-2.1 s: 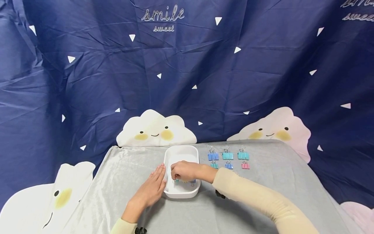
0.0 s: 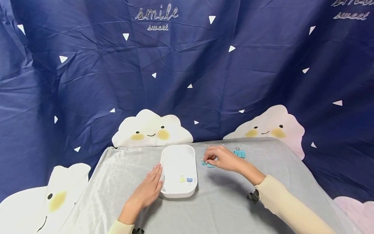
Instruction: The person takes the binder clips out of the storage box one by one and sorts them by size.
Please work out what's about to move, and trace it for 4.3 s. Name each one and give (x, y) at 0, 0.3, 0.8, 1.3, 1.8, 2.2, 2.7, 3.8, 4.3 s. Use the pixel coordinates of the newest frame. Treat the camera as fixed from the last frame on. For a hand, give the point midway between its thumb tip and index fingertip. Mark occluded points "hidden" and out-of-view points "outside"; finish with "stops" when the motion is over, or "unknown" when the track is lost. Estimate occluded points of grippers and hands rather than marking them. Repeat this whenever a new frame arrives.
small teal binder clip: (204, 163) (208, 166) (212, 173) (212, 178) stops
right hand: (209, 162) (214, 165) (219, 172) (219, 176) (219, 177) (219, 177) (219, 171) (190, 164) (180, 174)

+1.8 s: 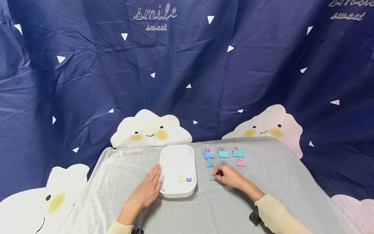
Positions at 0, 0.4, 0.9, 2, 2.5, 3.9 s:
right hand: (218, 177) (218, 176) (219, 171) (189, 164) (180, 174) (182, 179)

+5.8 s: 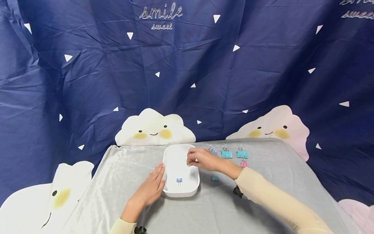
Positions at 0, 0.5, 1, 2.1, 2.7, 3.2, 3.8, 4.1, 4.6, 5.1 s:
small yellow binder clip: (189, 164) (197, 161) (205, 161) (223, 168) (229, 173) (231, 178) stops
right hand: (193, 165) (202, 160) (210, 160) (228, 166) (235, 172) (236, 176) (236, 176) (237, 174) (232, 163) (215, 159)

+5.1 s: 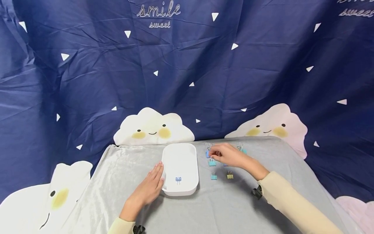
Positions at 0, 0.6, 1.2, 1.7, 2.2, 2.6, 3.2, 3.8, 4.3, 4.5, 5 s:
small blue binder clip: (178, 179) (178, 179) (178, 179) (178, 179) (179, 179) (179, 179) (180, 179) (182, 174) (189, 167) (193, 166) (206, 167)
right hand: (214, 157) (195, 161) (183, 169) (180, 176) (183, 182) (184, 182) (185, 178) (187, 173) (193, 166) (198, 164) (211, 165)

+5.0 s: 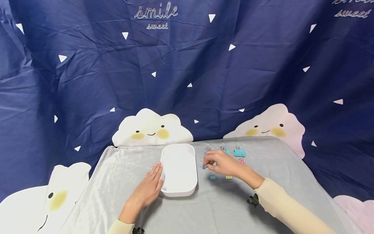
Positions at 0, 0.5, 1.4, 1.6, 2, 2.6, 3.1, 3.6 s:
small blue binder clip: (204, 167) (214, 166) (229, 166) (234, 166) (240, 168) (245, 173) stops
right hand: (209, 165) (219, 164) (235, 165) (239, 165) (247, 168) (251, 172) stops

